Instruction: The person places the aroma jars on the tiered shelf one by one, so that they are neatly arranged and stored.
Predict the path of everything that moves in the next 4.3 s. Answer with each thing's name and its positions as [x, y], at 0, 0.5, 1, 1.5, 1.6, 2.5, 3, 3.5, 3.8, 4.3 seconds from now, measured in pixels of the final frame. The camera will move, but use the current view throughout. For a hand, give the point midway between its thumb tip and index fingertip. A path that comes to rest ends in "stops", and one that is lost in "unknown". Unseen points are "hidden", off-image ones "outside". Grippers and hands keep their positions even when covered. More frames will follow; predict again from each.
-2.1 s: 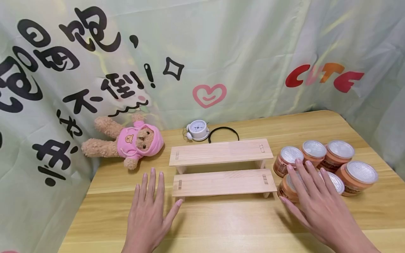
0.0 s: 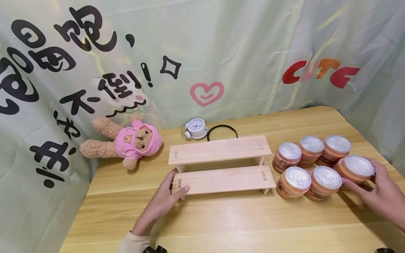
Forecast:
orange aroma jar with silver lid: [354, 172] [362, 168] [367, 140] [279, 125] [261, 127] [188, 141] stops
right hand: [352, 171] [364, 164] [364, 136] [283, 125] [260, 127] [189, 140] [193, 139] [241, 141] [285, 148] [320, 170]

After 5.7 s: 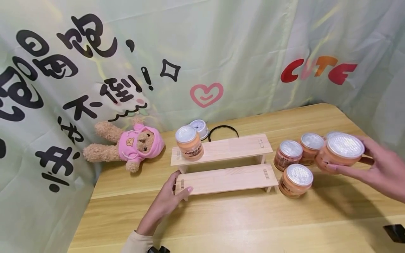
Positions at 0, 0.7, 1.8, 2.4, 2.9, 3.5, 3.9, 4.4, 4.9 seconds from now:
orange aroma jar with silver lid: [339, 153] [258, 132] [214, 136] stops
right hand: [339, 155] [258, 136] [213, 136] [234, 133] [277, 143] [301, 166] [301, 176] [297, 181] [297, 181]

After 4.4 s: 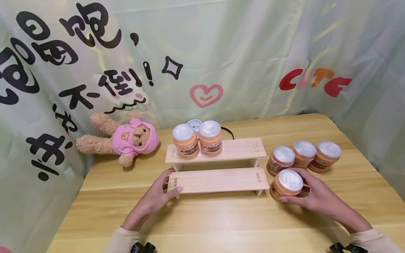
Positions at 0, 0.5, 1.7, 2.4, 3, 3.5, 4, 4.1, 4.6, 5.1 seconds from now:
orange aroma jar with silver lid: [286, 186] [286, 185] [255, 146] [237, 136] stops
right hand: [288, 186] [289, 185] [255, 145] [237, 135] [258, 133] [304, 133] [326, 140] [329, 143] [328, 151] [329, 155]

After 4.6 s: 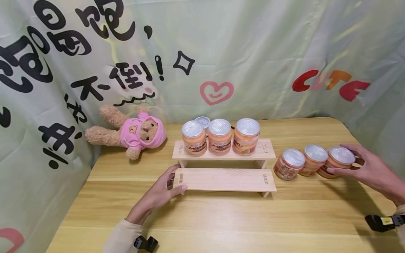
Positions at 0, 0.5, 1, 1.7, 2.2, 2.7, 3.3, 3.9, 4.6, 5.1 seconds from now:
orange aroma jar with silver lid: [336, 162] [338, 165] [339, 171] [340, 178] [299, 179] [251, 176] [215, 176] [197, 173] stops
right hand: [340, 156] [340, 160] [345, 169] [347, 175] [303, 179] [253, 176] [217, 176] [201, 175] [227, 177] [279, 170]

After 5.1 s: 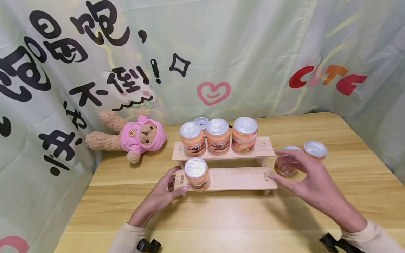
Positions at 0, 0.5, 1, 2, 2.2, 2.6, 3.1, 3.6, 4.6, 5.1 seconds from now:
orange aroma jar with silver lid: [314, 151] [314, 151] [314, 151] [317, 163] [321, 165] [319, 170] [289, 175] [254, 176] [223, 173] [223, 173]
right hand: [277, 167] [316, 152] [320, 151] [324, 160] [328, 163] [326, 170] [296, 174] [257, 176] [227, 171] [233, 172]

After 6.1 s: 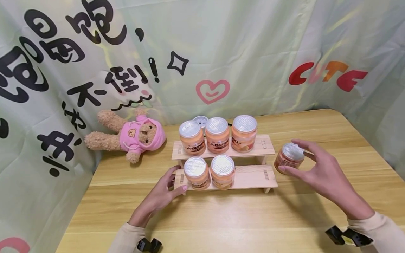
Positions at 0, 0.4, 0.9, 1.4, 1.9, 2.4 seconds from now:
orange aroma jar with silver lid: [289, 158] [289, 158] [289, 158] [292, 160] [295, 165] hidden
right hand: [291, 157] [295, 154] [294, 154] [296, 156] [299, 162] unknown

